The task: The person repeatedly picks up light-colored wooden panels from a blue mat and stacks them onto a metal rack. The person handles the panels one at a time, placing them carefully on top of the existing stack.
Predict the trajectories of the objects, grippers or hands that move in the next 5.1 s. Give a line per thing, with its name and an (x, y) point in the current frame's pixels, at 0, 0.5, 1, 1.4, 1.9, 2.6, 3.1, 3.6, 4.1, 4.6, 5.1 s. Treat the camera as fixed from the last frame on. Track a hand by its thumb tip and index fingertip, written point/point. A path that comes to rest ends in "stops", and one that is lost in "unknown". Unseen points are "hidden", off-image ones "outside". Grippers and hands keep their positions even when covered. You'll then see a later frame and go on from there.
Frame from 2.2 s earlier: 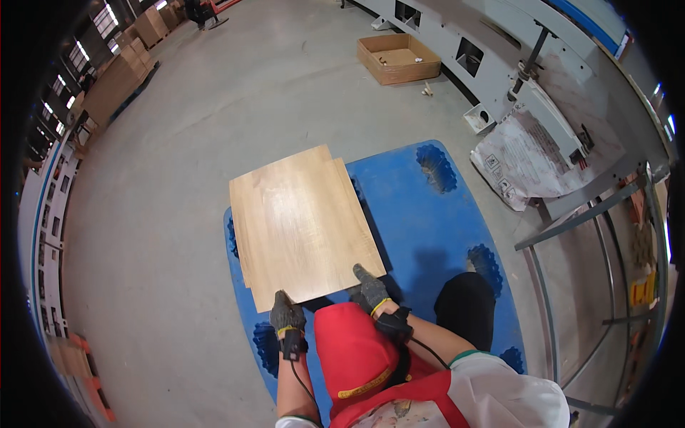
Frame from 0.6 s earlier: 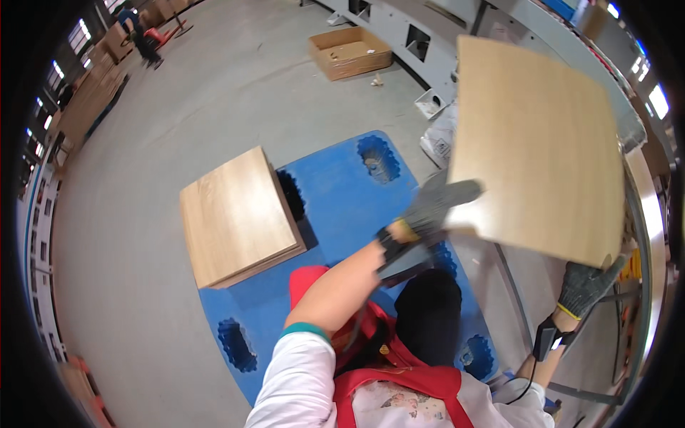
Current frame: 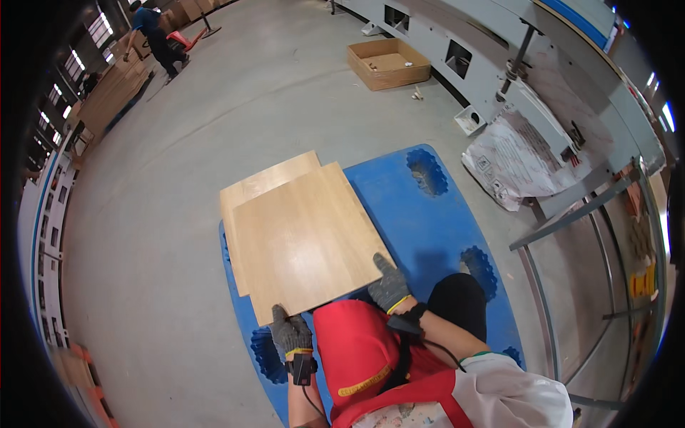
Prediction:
light wooden panel: (307, 242) (279, 219) (308, 214) (308, 214) (308, 214) (308, 214) hidden hidden hidden hidden hidden
light wooden panel: hidden hidden (649, 111) (644, 107) (637, 158) (311, 236) (283, 217) (292, 216) stops
light wooden panel: hidden hidden hidden hidden hidden hidden hidden (651, 107) (656, 123) (552, 194) (308, 241)
left hand: (270, 309)/(275, 300) (271, 286)/(265, 285) (285, 298)/(285, 294) (410, 208)/(417, 201) (607, 205)/(604, 196) (279, 307)/(280, 302) (264, 284)/(261, 284) (292, 295)/(296, 290) (556, 154)/(560, 156) (481, 248)/(486, 231) (271, 308)/(272, 301)
right hand: (372, 271)/(373, 260) (342, 259)/(346, 250) (533, 202)/(530, 184) unknown

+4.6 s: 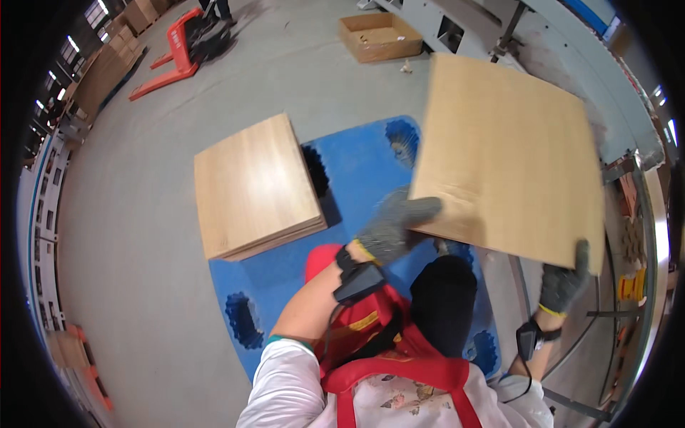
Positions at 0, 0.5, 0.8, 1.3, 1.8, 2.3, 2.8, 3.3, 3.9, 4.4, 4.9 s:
light wooden panel: (512, 160) (270, 207) (258, 182) (261, 186) (261, 183) (300, 166) (300, 166) (300, 166) hidden hidden hidden
light wooden panel: hidden hidden hidden hidden hidden (647, 109) (656, 156) (365, 159) (248, 185) (250, 192) (229, 203)
light wooden panel: hidden hidden hidden hidden hidden hidden hidden hidden hidden (637, 84) (648, 112)
left hand: (428, 213)/(435, 196) (237, 274)/(240, 267) (228, 254)/(228, 254) (204, 242)/(211, 241) (214, 235)/(224, 235) (199, 202)/(194, 197) (641, 150)/(647, 165) (252, 251)/(282, 226) (223, 263)/(217, 259) (223, 257)/(214, 250) (302, 202)/(302, 186)
right hand: (581, 244)/(574, 225) (323, 237)/(321, 237) (297, 223)/(301, 221) (331, 200)/(333, 187) (318, 207)/(318, 198) (663, 185)/(647, 157) unknown

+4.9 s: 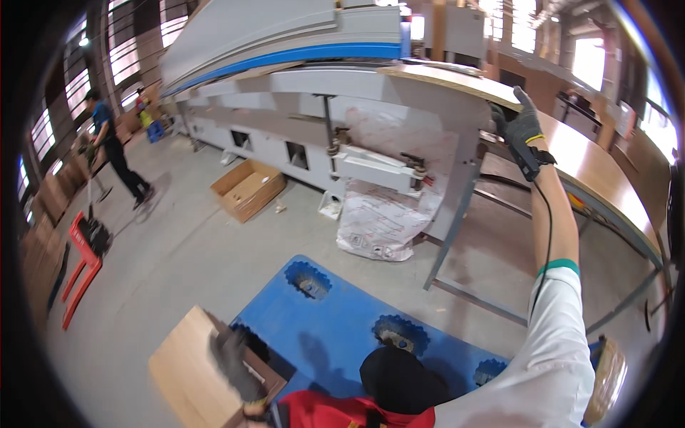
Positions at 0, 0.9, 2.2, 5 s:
light wooden panel: (455, 83) (287, 287) (223, 329) hidden
light wooden panel: hidden hidden (439, 70) (199, 345)
left hand: (244, 342)/(240, 331) (242, 361)/(247, 343) (242, 396)/(253, 392) (182, 399)/(188, 398)
right hand: (524, 91)/(507, 94) (368, 296)/(360, 287) (439, 202)/(425, 194) (251, 343)/(245, 340)

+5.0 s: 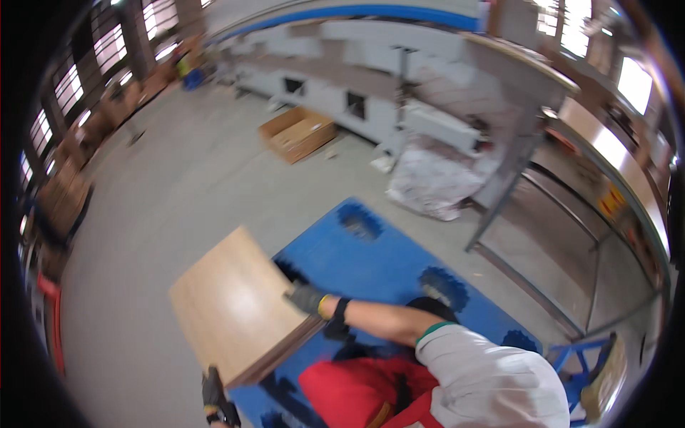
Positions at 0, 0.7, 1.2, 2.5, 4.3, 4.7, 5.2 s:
light wooden panel: (238, 305) (264, 300) (264, 300) hidden hidden hidden hidden
light wooden panel: (524, 61) (530, 65) (541, 80) (255, 303) (238, 310) stops
light wooden panel: hidden hidden hidden hidden (535, 68) (558, 56) (521, 45)
left hand: (211, 367)/(216, 363) (240, 273)/(234, 263) (564, 122)/(560, 100) (232, 372)/(234, 382) (380, 272)/(377, 275) (569, 114)/(565, 125) (517, 287)/(502, 292)
right hand: (293, 302)/(287, 298) (576, 91)/(573, 88) (572, 122)/(564, 109) (309, 322)/(302, 322) (599, 123)/(584, 124) (593, 123)/(582, 132) (609, 236)/(590, 250)

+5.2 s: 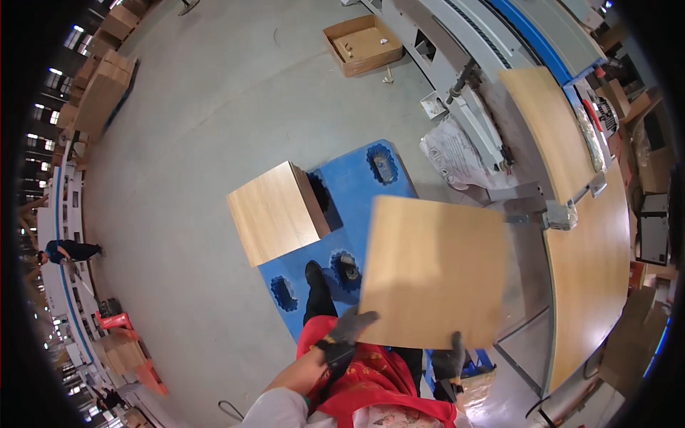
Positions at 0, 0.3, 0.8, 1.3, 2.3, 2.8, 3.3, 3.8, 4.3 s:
light wooden panel: (433, 273) (276, 231) (255, 205) (264, 207) (264, 207) hidden hidden hidden hidden
light wooden panel: (551, 128) (551, 128) (551, 128) (551, 128) (351, 246) (265, 210) (273, 213) stops
light wooden panel: outside outside outside outside outside outside outside (557, 181) (437, 250)
left hand: (377, 313)/(380, 306) (265, 287)/(276, 281) (269, 261)/(273, 263) (325, 270)/(327, 269) (315, 304)/(322, 298) (249, 265)/(258, 266) (284, 271)/(286, 274) (486, 237)/(488, 235) (379, 294)/(382, 289)
right hand: (457, 333)/(450, 324) (343, 264)/(340, 259) (297, 255)/(298, 250) (553, 272)/(548, 259) (412, 282)/(411, 274) (299, 232)/(304, 230) (423, 275)/(426, 267) (547, 248)/(539, 243) (480, 307)/(474, 296)

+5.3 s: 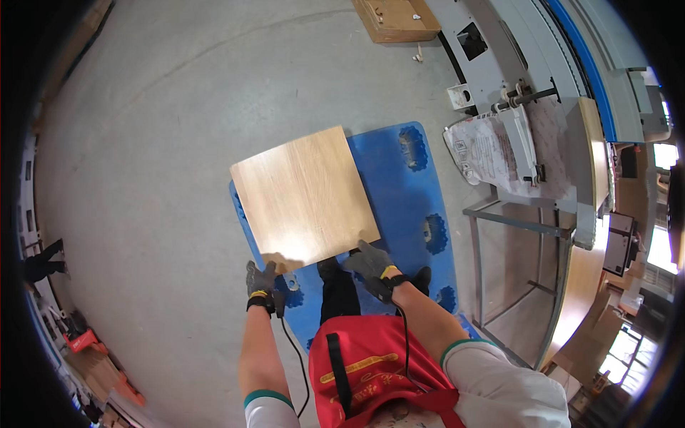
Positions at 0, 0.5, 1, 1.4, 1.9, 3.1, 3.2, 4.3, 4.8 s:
light wooden panel: (594, 150) (594, 150) (622, 231) (602, 245) (443, 251) (308, 191) (309, 190) (324, 207) (324, 207)
light wooden panel: outside outside outside outside outside hidden hidden (594, 206) (563, 237)
left hand: (273, 263)/(257, 262) (395, 293)/(390, 300) (546, 264)/(547, 256) (561, 266)/(552, 262) (382, 308)/(374, 303) (264, 247)/(258, 244) (267, 246)/(261, 243) (487, 265)/(489, 255) (530, 281)/(521, 274)
right hand: (359, 253)/(355, 248) (582, 261)/(572, 250) (589, 262)/(585, 254) (559, 284)/(547, 272) (465, 286)/(457, 279) (393, 203)/(392, 196) (387, 199)/(383, 195) (563, 263)/(575, 251) (568, 297)/(558, 284)

